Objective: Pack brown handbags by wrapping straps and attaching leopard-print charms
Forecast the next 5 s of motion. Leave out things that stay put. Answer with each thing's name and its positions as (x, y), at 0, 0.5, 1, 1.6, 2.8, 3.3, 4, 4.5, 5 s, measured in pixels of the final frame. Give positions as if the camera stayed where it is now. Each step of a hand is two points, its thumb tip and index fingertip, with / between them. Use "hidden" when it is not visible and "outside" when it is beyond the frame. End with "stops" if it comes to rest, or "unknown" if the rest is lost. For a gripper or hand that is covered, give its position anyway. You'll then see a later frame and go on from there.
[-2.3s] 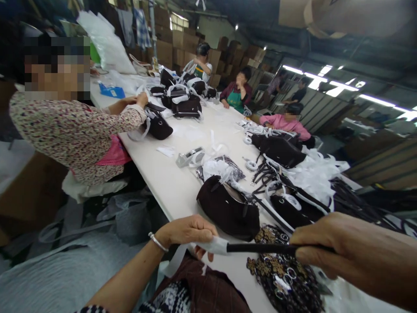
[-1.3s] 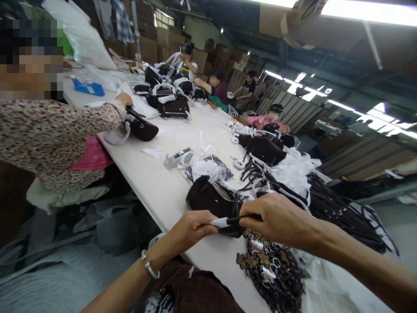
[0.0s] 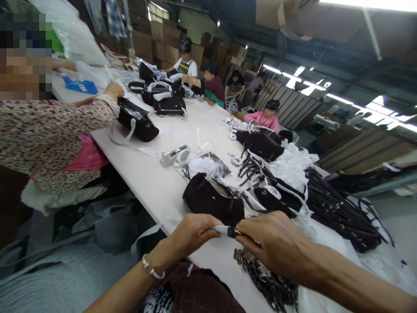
dark brown bag strap: (234, 232) (236, 229) (229, 237) (234, 242) (317, 182) hidden hidden hidden hidden
long translucent white strap sleeve: (218, 230) (220, 229) (202, 244) (225, 246) hidden (252, 231) (305, 250) hidden hidden
left hand: (220, 233)/(222, 232) (220, 235)/(226, 220) (218, 237)/(224, 252) (227, 251)/(233, 249) unknown
right hand: (242, 236)/(248, 245) (238, 231)/(245, 243) (242, 240)/(245, 249) (236, 248)/(240, 251) outside unknown

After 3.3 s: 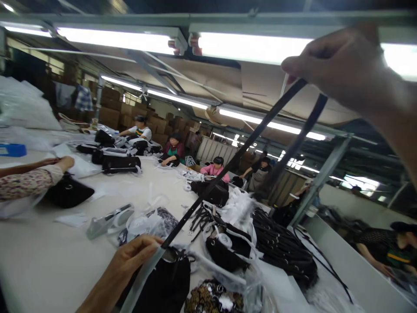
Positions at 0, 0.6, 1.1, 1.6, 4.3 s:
dark brown bag strap: (261, 128) (199, 59) (161, 71) (162, 130) (191, 184)
long translucent white strap sleeve: (140, 280) (105, 256) (28, 252) (1, 293) (184, 190)
left hand: (156, 242)/(156, 254) (145, 162)/(141, 161) (137, 87)/(139, 94) (118, 138)/(107, 144) (186, 189)/(185, 199)
right hand: (285, 66)/(287, 77) outside/(247, 7) (127, 14)/(169, 42) (209, 99)/(224, 116) (238, 174)/(221, 172)

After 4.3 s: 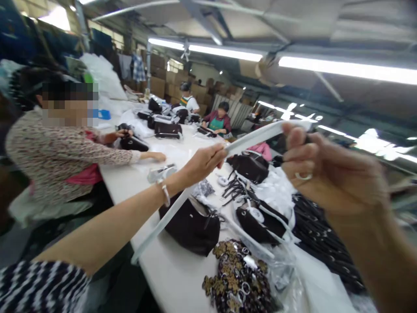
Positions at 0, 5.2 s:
dark brown bag strap: (238, 146) outside
long translucent white strap sleeve: (228, 151) outside
left hand: (230, 152)/(227, 163) outside
right hand: (325, 136)/(292, 130) outside

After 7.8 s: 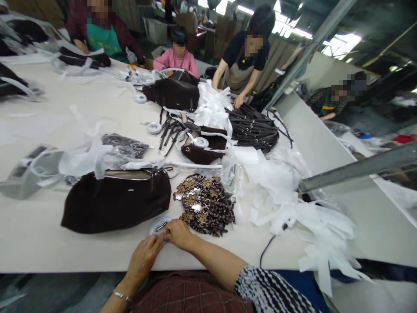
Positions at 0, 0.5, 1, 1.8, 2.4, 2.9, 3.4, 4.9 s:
dark brown bag strap: (160, 228) (162, 228) (168, 225) (167, 221) (170, 224) (170, 229) hidden (136, 228)
long translucent white strap sleeve: (160, 228) (162, 228) (168, 225) (167, 221) (170, 224) (170, 229) hidden (136, 228)
left hand: (161, 244)/(164, 235) (161, 241)/(162, 238) (170, 235)/(166, 236) (169, 232)/(163, 229) (169, 232)/(166, 226) (170, 237)/(166, 233) unknown
right hand: (163, 238)/(166, 236) (168, 238)/(168, 234) (261, 211)/(258, 205) (267, 199)/(268, 201) (243, 198)/(245, 200) (244, 194)/(244, 191) (251, 195)/(250, 195) (137, 223)/(144, 227)

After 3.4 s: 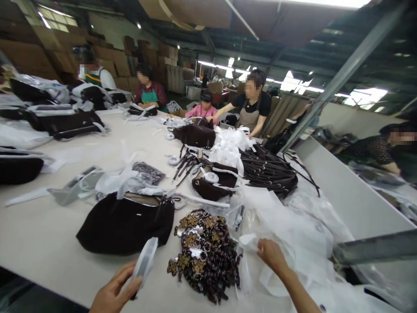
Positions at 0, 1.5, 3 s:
dark brown bag strap: hidden (129, 256) (146, 278)
long translucent white strap sleeve: hidden (129, 256) (146, 278)
small white wrapping piece: (249, 241) hidden (147, 287)
right hand: (261, 249)/(260, 249) (131, 251)/(136, 258) (138, 296)/(149, 294)

